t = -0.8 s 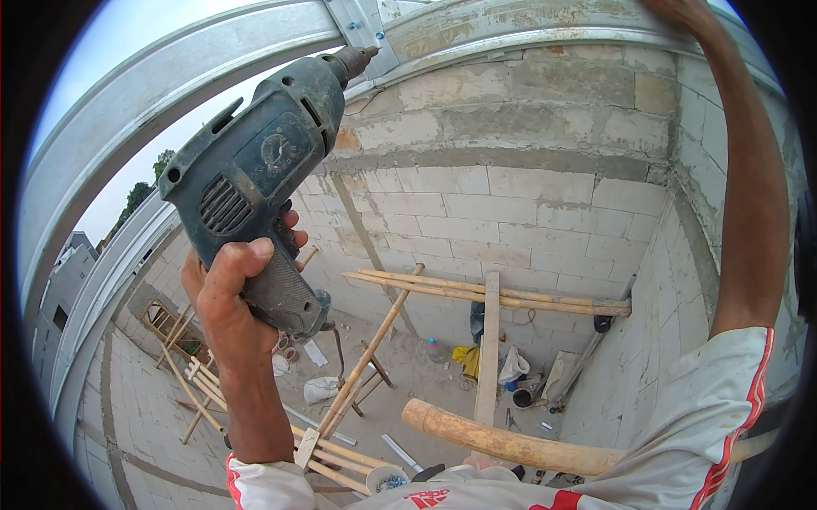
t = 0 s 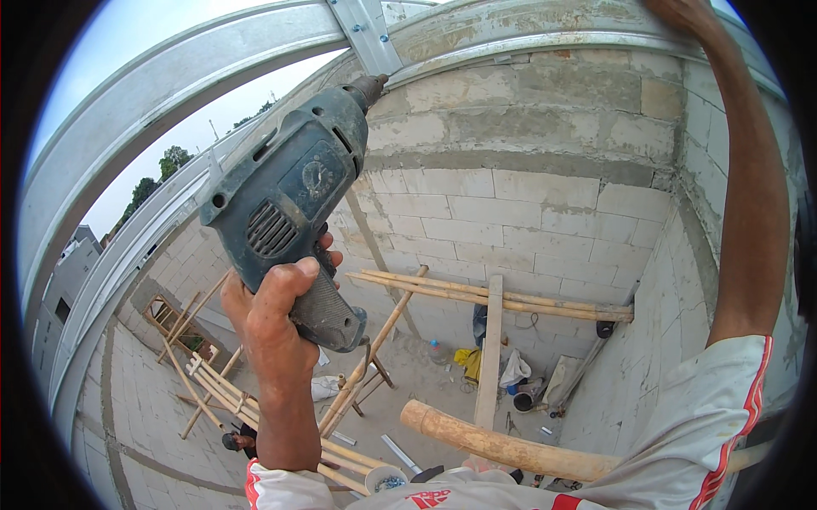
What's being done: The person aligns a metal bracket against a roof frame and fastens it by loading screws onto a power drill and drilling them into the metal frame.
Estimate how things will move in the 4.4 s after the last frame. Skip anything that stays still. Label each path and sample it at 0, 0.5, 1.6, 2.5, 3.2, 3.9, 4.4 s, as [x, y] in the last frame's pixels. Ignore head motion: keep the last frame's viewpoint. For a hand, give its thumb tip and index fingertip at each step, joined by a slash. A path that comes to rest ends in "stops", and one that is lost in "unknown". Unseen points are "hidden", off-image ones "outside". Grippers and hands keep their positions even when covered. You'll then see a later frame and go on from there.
dark teal power drill: [299, 198] [287, 191] [266, 173] [262, 169] [256, 168] stops
left hand: [296, 270]/[293, 231] [296, 254]/[293, 216] [259, 240]/[271, 194] [247, 239]/[270, 192] [247, 234]/[276, 194] [246, 239]/[270, 195] [250, 233]/[271, 194]
right hand: outside outside [655, 7]/outside [671, 9]/outside unknown

